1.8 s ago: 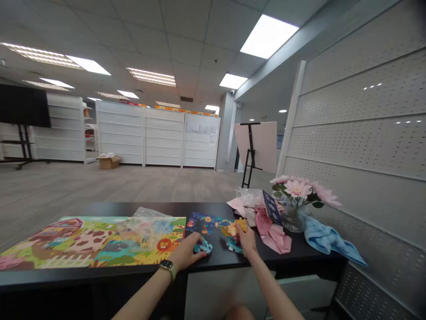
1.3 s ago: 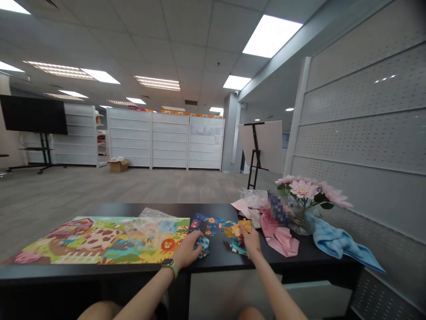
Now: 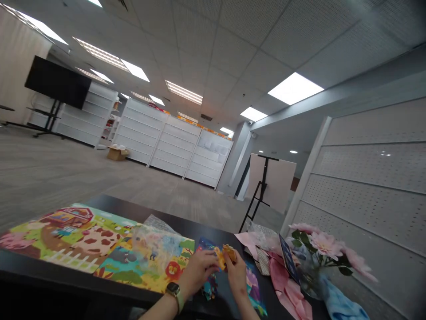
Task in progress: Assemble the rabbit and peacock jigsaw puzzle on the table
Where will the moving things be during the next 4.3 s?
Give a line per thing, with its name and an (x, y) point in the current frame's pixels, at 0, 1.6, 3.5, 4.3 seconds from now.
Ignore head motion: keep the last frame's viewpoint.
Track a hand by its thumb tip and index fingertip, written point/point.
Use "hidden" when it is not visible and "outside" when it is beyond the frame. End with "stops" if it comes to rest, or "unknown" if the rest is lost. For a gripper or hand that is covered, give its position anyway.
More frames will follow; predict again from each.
bunch of yellow-orange jigsaw pieces: (224, 256) (221, 274) hidden hidden
small bunch of colorful jigsaw pieces: hidden (245, 279) (247, 312) (260, 308)
left hand: (218, 272)/(221, 274) (205, 298)/(212, 270) (205, 289)/(218, 274) outside/(251, 311)
right hand: (225, 251)/(225, 254) (215, 275)/(211, 266) outside/(247, 315) (264, 301)/(259, 309)

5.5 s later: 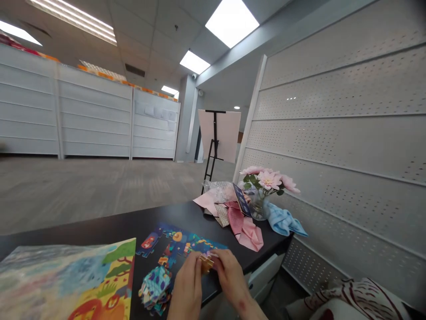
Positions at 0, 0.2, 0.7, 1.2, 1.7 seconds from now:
stack of teal jigsaw pieces: (156, 288) (156, 288) (150, 279) (164, 286) (153, 291)
small bunch of colorful jigsaw pieces: (207, 262) (204, 246) (150, 255) hidden hidden
left hand: (200, 258)/(207, 263) (189, 248)/(195, 244) (146, 274)/(147, 240) (147, 293)/(166, 254) (157, 295)/(159, 260)
right hand: (215, 256)/(210, 255) (209, 245)/(202, 239) (158, 264)/(148, 259) (177, 263)/(171, 260) (219, 260)/(215, 246)

